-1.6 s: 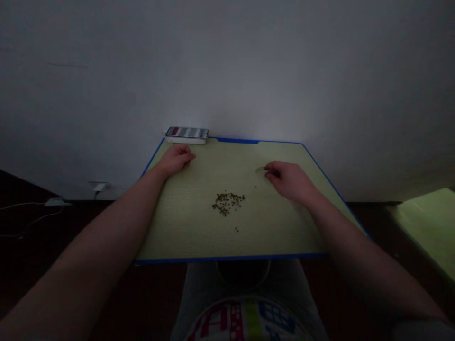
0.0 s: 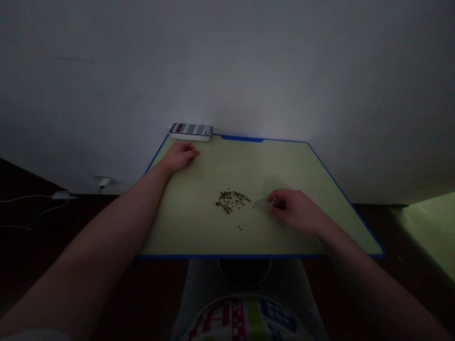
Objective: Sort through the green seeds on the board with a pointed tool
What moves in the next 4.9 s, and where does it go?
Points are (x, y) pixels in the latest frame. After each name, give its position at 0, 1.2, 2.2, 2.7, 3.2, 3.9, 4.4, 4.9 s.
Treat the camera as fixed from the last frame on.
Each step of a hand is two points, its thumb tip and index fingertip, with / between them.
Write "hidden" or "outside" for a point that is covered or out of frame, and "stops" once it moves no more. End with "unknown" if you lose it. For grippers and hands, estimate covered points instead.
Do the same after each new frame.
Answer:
clear plastic pointed tool: (263, 203) (273, 197) (258, 204) (245, 202) (241, 206) (234, 214) (235, 230) (251, 242)
right hand: (272, 208)/(266, 205) (277, 203)/(274, 202) (267, 209)/(261, 205) (254, 204)/(247, 201) (251, 208)/(241, 204) (243, 214)/(233, 210) (245, 225)/(232, 224) (263, 241)/(253, 241)

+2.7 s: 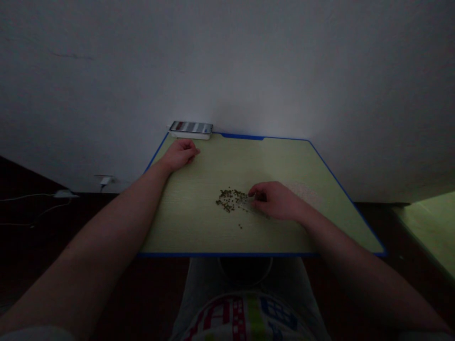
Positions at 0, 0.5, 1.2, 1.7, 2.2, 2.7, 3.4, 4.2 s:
clear plastic pointed tool: (246, 201) (241, 205) (235, 213) (235, 228) (251, 240) (214, 239) (251, 244) (230, 222)
right hand: (255, 202)/(247, 199) (252, 206)/(242, 202) (243, 212)/(233, 208) (246, 223)/(233, 223) (263, 239)/(253, 239) (227, 229)/(210, 233) (262, 237)/(246, 238) (243, 241)/(227, 227)

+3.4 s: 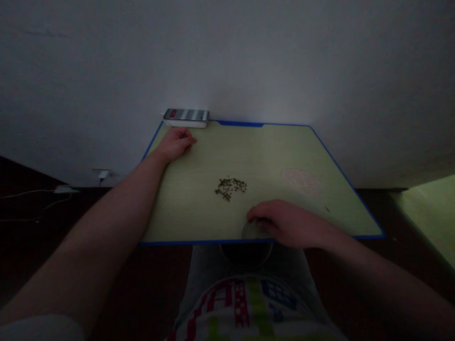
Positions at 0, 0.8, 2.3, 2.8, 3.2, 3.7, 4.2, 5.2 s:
clear plastic pointed tool: (251, 231) (230, 211) (258, 197) (250, 193) (252, 195) (277, 175) (251, 184) (236, 190)
right hand: (262, 223)/(247, 225) (243, 228)/(227, 215) (268, 214)/(255, 202) (258, 209)/(247, 198) (264, 210)/(250, 198) (283, 187)/(272, 178) (265, 194)/(250, 185) (246, 199)/(232, 190)

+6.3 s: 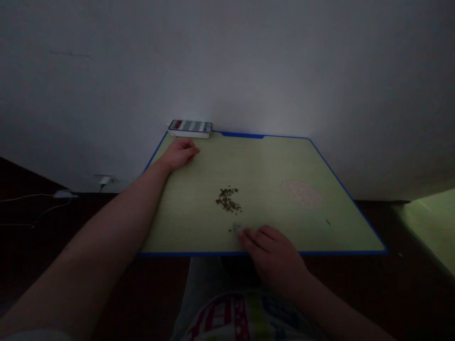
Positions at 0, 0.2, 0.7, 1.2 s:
clear plastic pointed tool: (237, 230) (238, 220) (247, 215) (240, 221)
right hand: (254, 246)/(237, 236) (251, 238)/(235, 227) (261, 228)/(246, 217) (254, 234)/(240, 224)

